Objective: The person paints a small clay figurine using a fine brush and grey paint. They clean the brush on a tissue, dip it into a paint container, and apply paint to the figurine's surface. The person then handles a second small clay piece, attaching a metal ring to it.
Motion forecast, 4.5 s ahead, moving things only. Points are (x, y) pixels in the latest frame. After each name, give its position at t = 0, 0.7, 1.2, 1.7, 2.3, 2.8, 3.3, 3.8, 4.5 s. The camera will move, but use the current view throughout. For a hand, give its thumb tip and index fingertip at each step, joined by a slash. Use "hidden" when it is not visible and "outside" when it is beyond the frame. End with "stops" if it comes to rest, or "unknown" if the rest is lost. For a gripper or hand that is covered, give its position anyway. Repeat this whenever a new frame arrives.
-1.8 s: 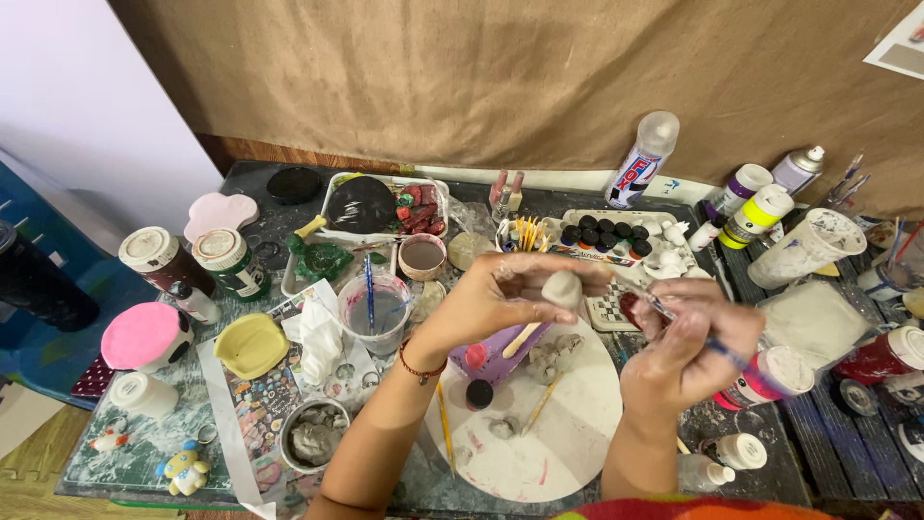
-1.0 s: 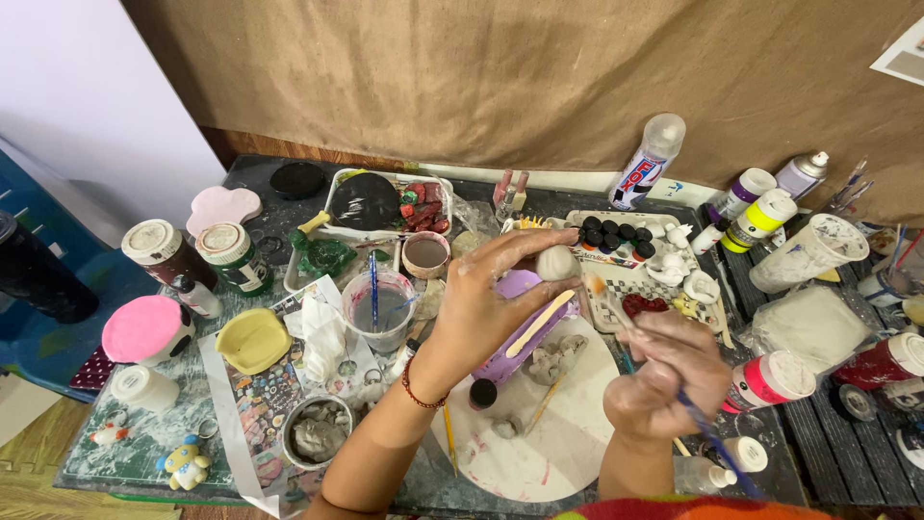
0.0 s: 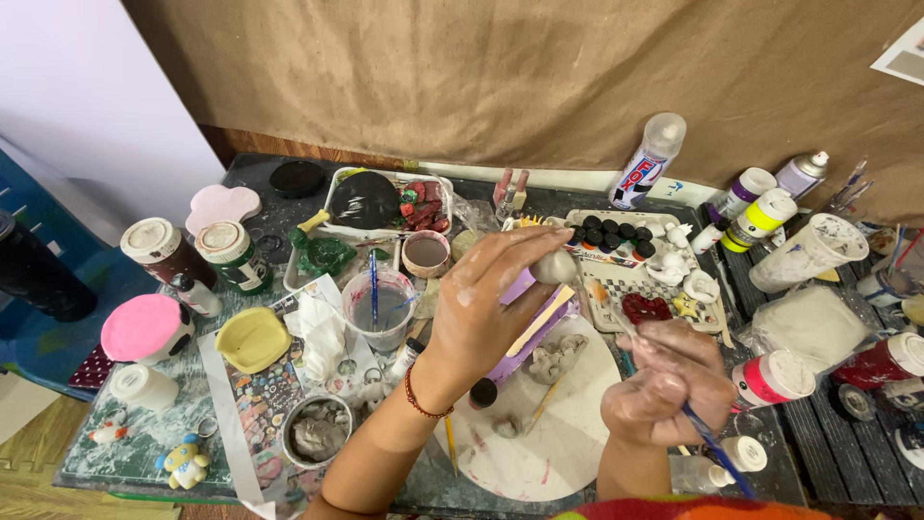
small grey clay figurine: (554, 267) (562, 294) (567, 312) (558, 326) (565, 285) (560, 293) (554, 303) (553, 289) (556, 290)
long blue paintbrush with orange bristles: (673, 393) (691, 389) (738, 354) (738, 343) (762, 341) (753, 335) (741, 365) (683, 411) (710, 420)
left hand: (554, 285)/(560, 232) (557, 283)/(577, 252) (581, 350)/(599, 285) (560, 359)/(566, 300) (559, 302)/(585, 244) (577, 326)/(603, 238) (578, 332)/(585, 224) (565, 308)/(551, 191) (578, 309)/(562, 197)
right hand: (679, 374)/(658, 338) (667, 354)/(657, 332) (716, 334)/(708, 332) (700, 312)/(695, 313) (737, 302)/(723, 306) (729, 306)/(714, 308) (686, 332)/(694, 329) (650, 375)/(676, 365) (642, 372)/(631, 363)

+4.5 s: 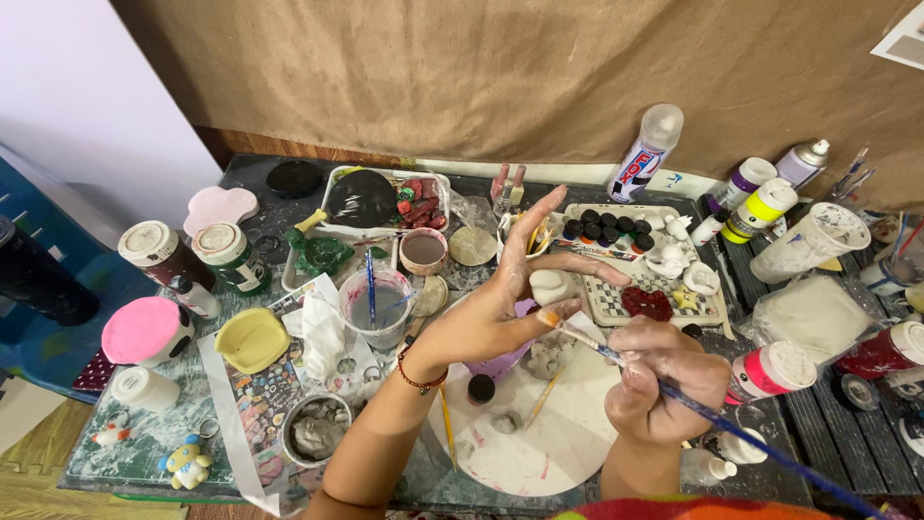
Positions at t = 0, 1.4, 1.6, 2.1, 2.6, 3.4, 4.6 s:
small grey clay figurine: (552, 286) (563, 300) (562, 301) (556, 302) (556, 299) (581, 280) (568, 263)
long blue paintbrush with orange bristles: (707, 415) (757, 345) (751, 335) (767, 325) (775, 348) (662, 323) (650, 319)
left hand: (574, 305)/(556, 193) (584, 328)/(574, 205) (584, 327)/(572, 209) (580, 328)/(573, 205) (576, 325)/(573, 202) (578, 311)/(585, 217) (569, 277)/(588, 262)
right hand: (638, 367)/(628, 358) (720, 325)/(704, 319) (684, 314)/(674, 305) (719, 303)/(699, 304) (750, 319)/(732, 312) (575, 297)/(645, 320) (557, 282)/(631, 300)

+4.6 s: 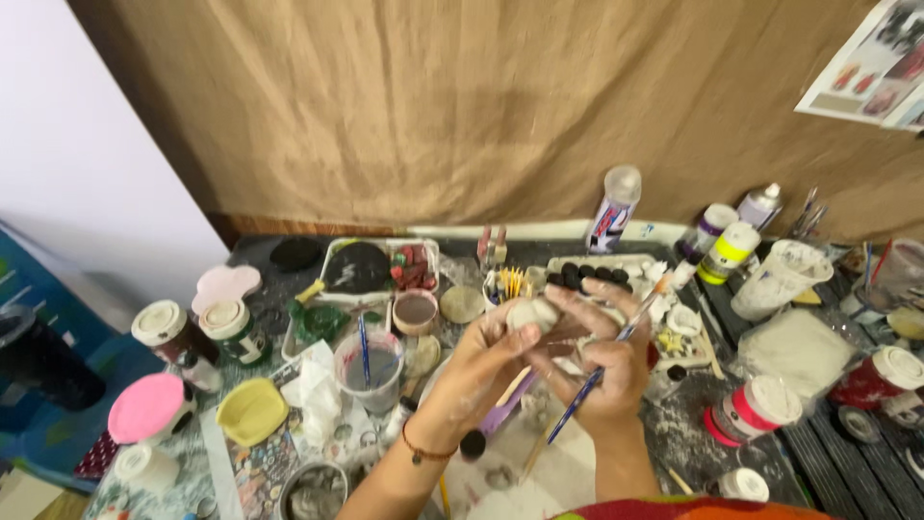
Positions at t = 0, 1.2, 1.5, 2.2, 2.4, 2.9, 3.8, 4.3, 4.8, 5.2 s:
small grey clay figurine: (531, 315) (522, 309) (526, 322) (543, 344) (543, 336) (547, 327) (547, 337) (553, 344) stops
long blue paintbrush with orange bristles: (606, 361) (597, 331) (604, 338) (618, 352) (621, 353) (677, 353) (619, 345) (622, 338) (619, 339) (613, 342)
left hand: (533, 328)/(552, 313) (521, 313)/(531, 315) (534, 338)/(542, 308) (524, 334)/(555, 317) (524, 330)/(554, 316) (526, 329)/(557, 304) (547, 364)/(543, 282) (549, 369)/(551, 293) (557, 370)/(557, 296) (561, 376)/(561, 301)
right hand: (523, 333)/(586, 345) (542, 308)/(583, 317) (540, 322)/(586, 327) (557, 329)/(597, 342) (559, 333)/(599, 339) (701, 371)/(654, 336) (564, 347)/(607, 335) (582, 343)/(602, 331) (576, 346)/(604, 336) (574, 352)/(601, 337)

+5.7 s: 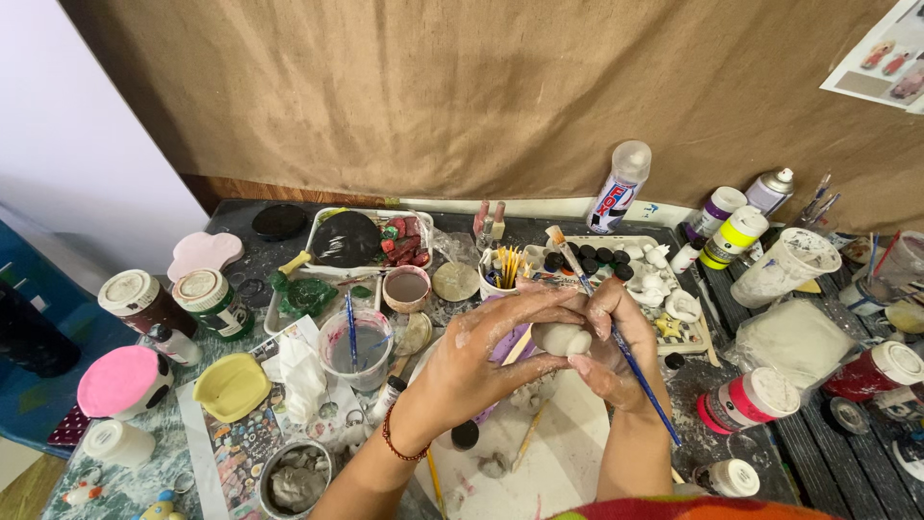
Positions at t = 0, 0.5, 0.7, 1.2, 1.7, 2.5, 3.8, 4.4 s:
small grey clay figurine: (563, 339) (563, 343) (561, 341) (551, 326) (548, 345) (521, 324) (525, 272) (529, 286)
long blue paintbrush with orange bristles: (616, 334) (623, 336) (649, 332) (739, 363) (731, 338) (679, 356) (623, 333) (599, 331)
left hand: (567, 370)/(565, 287) (570, 376)/(567, 295) (564, 371)/(567, 283) (548, 357)/(556, 271) (541, 375)/(557, 287) (507, 307)/(536, 263) (508, 279)/(505, 231) (531, 305)/(457, 202)
right hand: (575, 360)/(599, 326) (587, 336)/(606, 324) (631, 321)/(604, 314) (761, 348)/(709, 354) (728, 303)/(696, 335) (648, 331)/(643, 329) (568, 321)/(595, 308) (516, 330)/(590, 311)

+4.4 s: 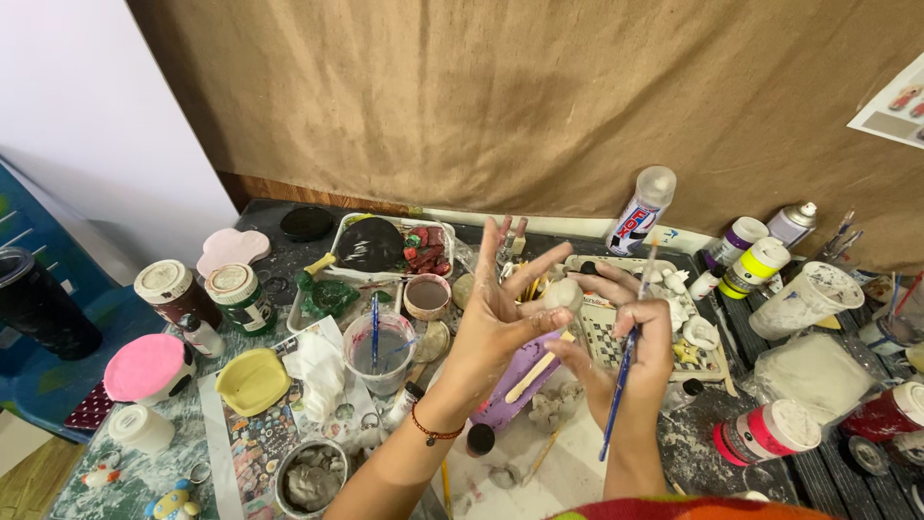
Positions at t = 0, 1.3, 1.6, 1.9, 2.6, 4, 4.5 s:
small grey clay figurine: (557, 299) (676, 380) (616, 444) (601, 452) (601, 443) stops
long blue paintbrush with orange bristles: (630, 347) (746, 435) (654, 478) (645, 488) (669, 476) (577, 432) (577, 432)
crumpled clear plastic bag: (466, 257) (466, 257) (466, 257) (466, 257) (466, 257) hidden (461, 231)
left hand: (562, 317)/(492, 213) (609, 371)/(593, 277) (586, 403)/(595, 358) (582, 409)/(589, 364) (549, 335)/(541, 307) (489, 260)/(485, 250) (436, 229)/(446, 218)
right hand: (546, 341)/(620, 327) (659, 391)/(728, 401) (623, 455)/(647, 459) (609, 469)/(648, 475) (667, 439)/(660, 431) (542, 322)/(547, 304) (468, 217)/(471, 219)

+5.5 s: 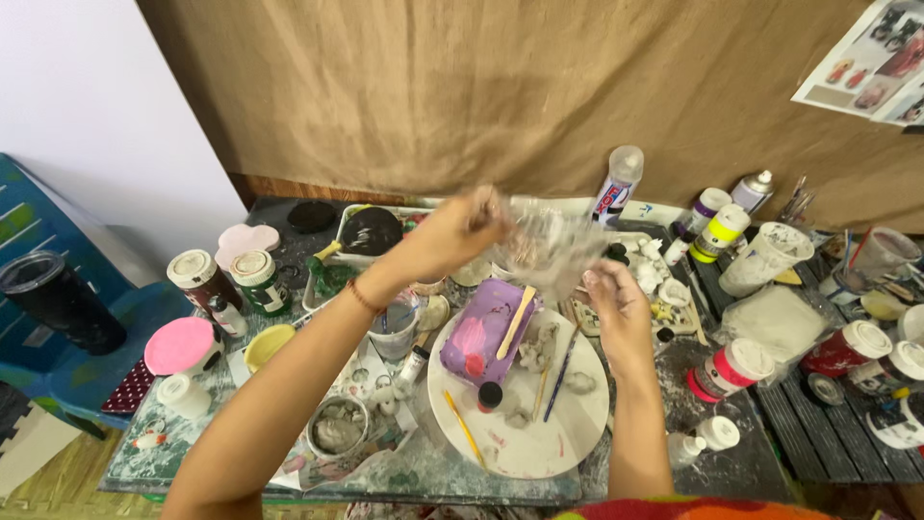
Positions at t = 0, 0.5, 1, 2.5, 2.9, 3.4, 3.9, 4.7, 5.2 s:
crumpled clear plastic bag: (553, 246) (541, 335) (589, 334) outside outside hidden hidden hidden hidden
small metal ring piece: hidden hidden hidden outside outside outside outside outside (652, 486)
left hand: (512, 227)/(501, 227) (479, 332)/(483, 342) (526, 345)/(557, 340) outside outside outside outside outside (631, 482)/(631, 476)
right hand: (590, 276)/(587, 266) (599, 314)/(595, 314) (619, 286)/(618, 284) outside outside outside outside outside (695, 486)/(696, 480)

